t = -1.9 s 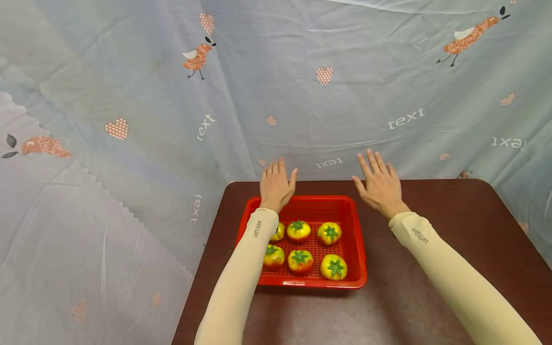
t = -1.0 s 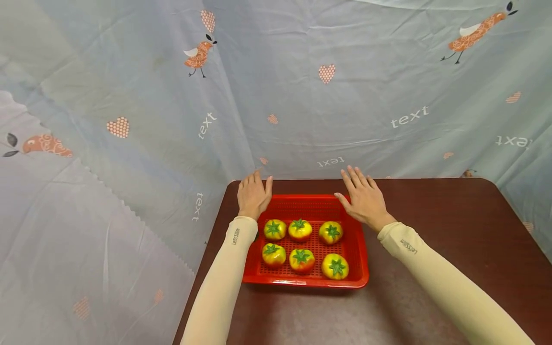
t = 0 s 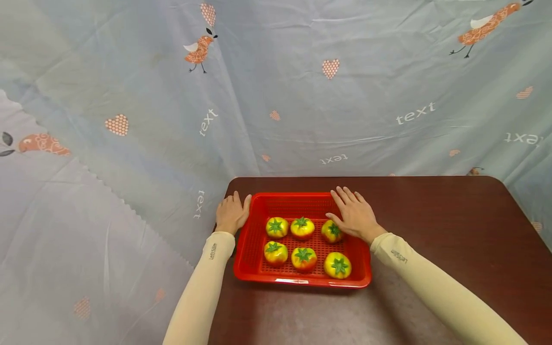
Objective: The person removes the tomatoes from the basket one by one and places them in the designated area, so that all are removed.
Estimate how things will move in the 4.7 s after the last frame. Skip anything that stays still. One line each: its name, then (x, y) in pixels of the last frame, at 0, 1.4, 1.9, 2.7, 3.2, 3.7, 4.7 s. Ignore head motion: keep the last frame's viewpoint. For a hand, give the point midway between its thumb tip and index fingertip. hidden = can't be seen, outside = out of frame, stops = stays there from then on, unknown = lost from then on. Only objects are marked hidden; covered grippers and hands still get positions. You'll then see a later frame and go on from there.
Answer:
yellow-red tomato with green stem: (332, 231) (332, 231) (332, 230) (333, 220) (333, 214) (338, 204) (367, 188)
left hand: (232, 194) (234, 207) stops
right hand: (317, 202) (314, 221) (315, 228) (316, 217) (317, 213) (322, 201) (352, 185)

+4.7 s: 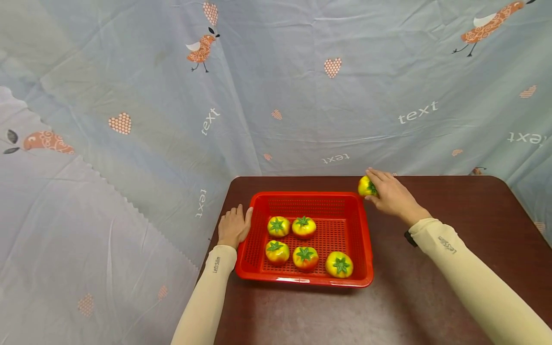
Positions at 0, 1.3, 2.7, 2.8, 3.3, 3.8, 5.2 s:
yellow-red tomato with green stem: (368, 187) (374, 202) (375, 216) stops
right hand: (354, 184) (359, 199) (359, 214) (358, 214) (359, 214) (358, 213) (354, 197)

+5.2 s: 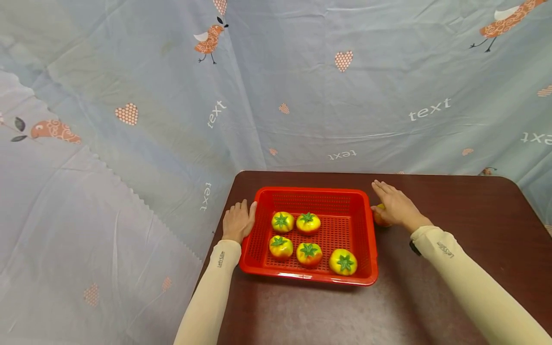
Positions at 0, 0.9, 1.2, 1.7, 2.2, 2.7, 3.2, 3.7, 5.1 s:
right hand: (360, 195) (343, 186) (334, 185) (322, 187) (313, 192) (303, 196) (297, 203) (290, 211) (292, 223)

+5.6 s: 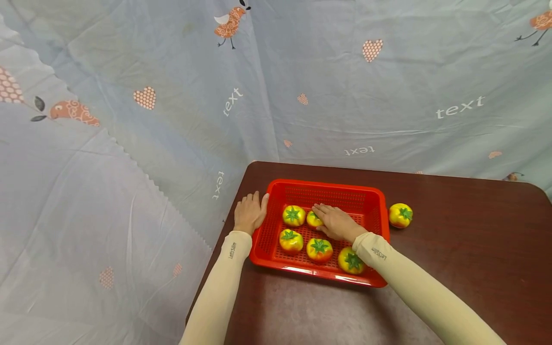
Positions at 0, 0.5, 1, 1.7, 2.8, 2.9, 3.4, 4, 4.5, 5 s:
yellow-red tomato with green stem: (318, 219) (318, 219) (319, 220) (319, 215) (325, 213) (325, 213) (325, 212) (326, 210) (332, 206) (337, 200)
right hand: (303, 217) (303, 217) (303, 218) (303, 213) (309, 211) (309, 210) (309, 209) (310, 208) (317, 204) (323, 198)

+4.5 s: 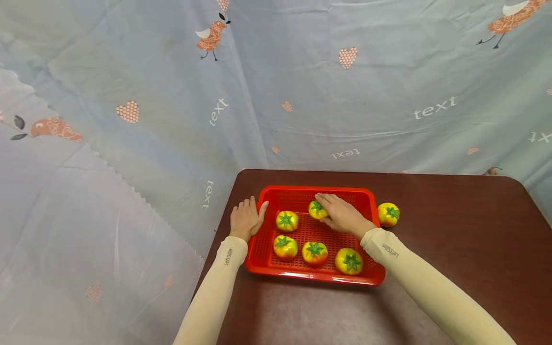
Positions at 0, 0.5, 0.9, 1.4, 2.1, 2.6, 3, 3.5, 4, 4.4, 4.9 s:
yellow-red tomato with green stem: (320, 209) (325, 202) (337, 188) (353, 179) (380, 174) (396, 178) (406, 185) (407, 196) (409, 202) (412, 205) (419, 210)
right hand: (306, 208) (311, 201) (324, 188) (340, 179) (367, 174) (383, 178) (393, 185) (394, 195) (395, 200) (398, 203) (406, 207)

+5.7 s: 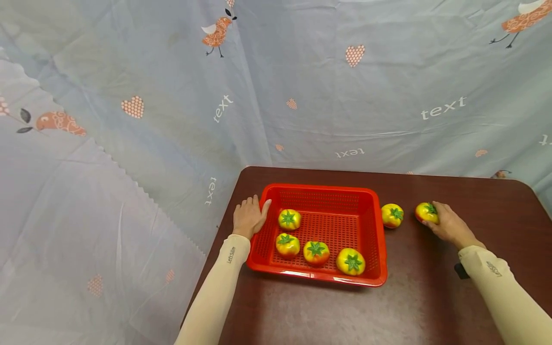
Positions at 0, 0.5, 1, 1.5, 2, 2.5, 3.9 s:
right hand: (414, 211) (413, 211) (412, 210) (413, 208) (409, 200) (396, 191) (359, 190)

